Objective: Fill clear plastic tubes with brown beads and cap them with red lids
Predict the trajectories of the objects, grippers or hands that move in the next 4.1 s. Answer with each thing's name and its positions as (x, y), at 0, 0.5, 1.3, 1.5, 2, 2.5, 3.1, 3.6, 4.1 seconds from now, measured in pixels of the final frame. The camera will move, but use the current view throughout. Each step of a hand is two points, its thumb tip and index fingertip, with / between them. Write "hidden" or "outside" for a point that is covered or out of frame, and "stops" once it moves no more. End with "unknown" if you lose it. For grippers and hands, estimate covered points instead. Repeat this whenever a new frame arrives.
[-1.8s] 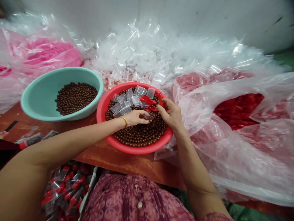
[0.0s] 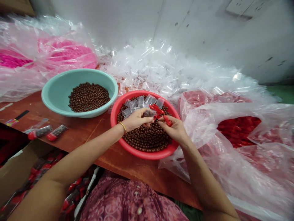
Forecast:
clear plastic tube: (149, 113) (152, 119) (150, 118) (150, 119) (149, 117) (153, 127) (153, 128) (71, 152) hidden
red plastic lid: (167, 120) (173, 111) (165, 119) (163, 123) (157, 120) (159, 127) (158, 128) (75, 146) hidden
left hand: (153, 119)/(154, 116) (154, 127)/(155, 123) (154, 124)/(153, 122) (156, 128)/(156, 123) (153, 128)/(154, 123) (152, 134)/(152, 131) (153, 133)/(154, 128) (80, 150)/(79, 149) (122, 128)/(123, 128)
right hand: (158, 121)/(160, 120) (166, 113)/(164, 113) (157, 118)/(154, 109) (156, 122)/(154, 110) (154, 127)/(150, 113) (162, 111)/(151, 109) (171, 111)/(149, 106) (162, 121)/(164, 121) (161, 120)/(162, 120)

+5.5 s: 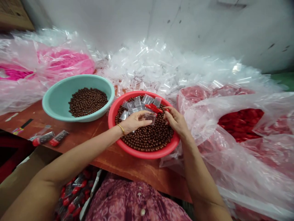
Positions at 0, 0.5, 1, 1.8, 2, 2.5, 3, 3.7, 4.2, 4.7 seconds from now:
clear plastic tube: (149, 117) (147, 117) (146, 119) (141, 112) (142, 115) (144, 119) (146, 123) (149, 130) (143, 120) hidden
red plastic lid: hidden (170, 110) (168, 109) (142, 131) (155, 120) (152, 117) (150, 119) (154, 129) (150, 117) hidden
left hand: (154, 124)/(154, 116) (150, 123)/(151, 120) (151, 124)/(151, 123) (148, 122)/(146, 117) (149, 124)/(147, 120) (147, 124)/(147, 122) (146, 128)/(146, 126) (148, 135)/(147, 132) (143, 124)/(140, 121) unknown
right hand: (165, 112)/(161, 109) (168, 113)/(166, 111) (162, 108)/(166, 110) (149, 135)/(151, 142) (158, 125)/(159, 126) (153, 122)/(150, 110) (152, 124)/(147, 114) (154, 102)/(141, 104) (156, 103)/(145, 102) (150, 120)/(150, 117)

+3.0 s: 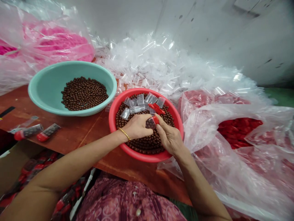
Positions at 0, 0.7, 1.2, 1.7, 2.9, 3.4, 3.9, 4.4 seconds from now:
clear plastic tube: (150, 123) (152, 131) (149, 120) hidden hidden hidden hidden hidden
red plastic lid: (156, 120) (158, 131) (157, 119) hidden hidden hidden hidden hidden
clear plastic tube: hidden hidden hidden (135, 126) (149, 123) (156, 122) (143, 124) (145, 126)
red plastic lid: hidden hidden hidden (154, 118) (164, 114) (167, 105) (166, 106) (160, 124)
left hand: (150, 129)/(150, 127) (151, 137)/(150, 133) (149, 125)/(145, 121) unknown
right hand: (157, 126)/(153, 114) (163, 103)/(146, 102) (166, 104)/(151, 101) (153, 120)/(152, 117) (166, 105)/(161, 106) (166, 105)/(164, 110) (162, 109)/(165, 108) (148, 132)/(144, 121)

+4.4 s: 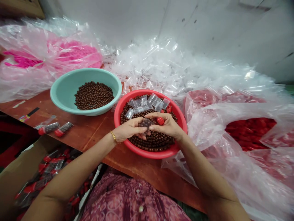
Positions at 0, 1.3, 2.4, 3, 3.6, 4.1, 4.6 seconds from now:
clear plastic tube: (147, 123) (146, 123) (142, 124) (147, 137) (92, 145) hidden hidden
red plastic lid: (160, 121) (153, 116) (147, 119) (152, 136) (99, 141) hidden hidden
clear plastic tube: hidden hidden hidden hidden (141, 127) (141, 127) (147, 124)
red plastic lid: hidden hidden hidden hidden (162, 117) (161, 118) (166, 113)
left hand: (150, 131)/(150, 126) (148, 128)/(149, 127) (147, 128)/(146, 123) (147, 138)/(145, 136) (101, 143)/(97, 144) (110, 124)/(116, 123) (147, 128)/(142, 131)
right hand: (149, 128)/(145, 119) (153, 123)/(149, 113) (151, 129)/(142, 114) (150, 105)/(138, 106) (162, 115)/(159, 113) (162, 119)/(161, 117) (166, 114)/(164, 113)

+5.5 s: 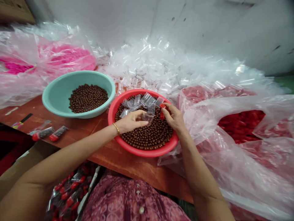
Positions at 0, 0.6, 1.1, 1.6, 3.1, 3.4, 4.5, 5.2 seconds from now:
clear plastic tube: (147, 117) (139, 121) (136, 124) (137, 129) hidden hidden hidden hidden
red plastic lid: (163, 106) (153, 112) (140, 119) (141, 127) hidden hidden hidden hidden
clear plastic tube: (124, 114) (124, 114) (124, 114) (124, 114) (124, 114) (129, 115) (149, 119) (140, 122)
red plastic lid: hidden hidden (155, 113) (155, 113) (160, 115) (162, 113) (166, 109) (162, 110)
left hand: (149, 124)/(151, 117) (142, 127)/(144, 124) (142, 130)/(141, 126) (141, 136)/(137, 135) (75, 138)/(80, 134) unknown
right hand: (163, 109)/(160, 106) (155, 114)/(149, 110) (144, 124)/(137, 115) (144, 126)/(137, 123) (162, 114)/(160, 114) (164, 115)/(162, 115) (166, 113)/(163, 111) (156, 116)/(156, 114)

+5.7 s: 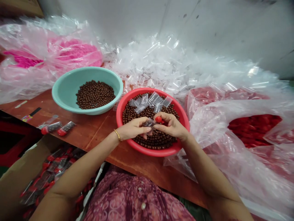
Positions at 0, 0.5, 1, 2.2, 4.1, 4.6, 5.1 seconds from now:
red plastic lid: (159, 120) (160, 114) (164, 112) (153, 126) hidden hidden hidden
handful of red lids: hidden hidden hidden hidden hidden (258, 143) (243, 119)
left hand: (155, 130)/(153, 128) (152, 128)/(151, 127) (151, 128)/(151, 128) (153, 132)/(149, 129) (104, 120)/(106, 118) (139, 109)/(141, 111) (139, 111)/(142, 114)
right hand: (153, 127)/(156, 124) (161, 118)/(157, 117) (162, 109)/(163, 109) (153, 132)/(151, 121) unknown

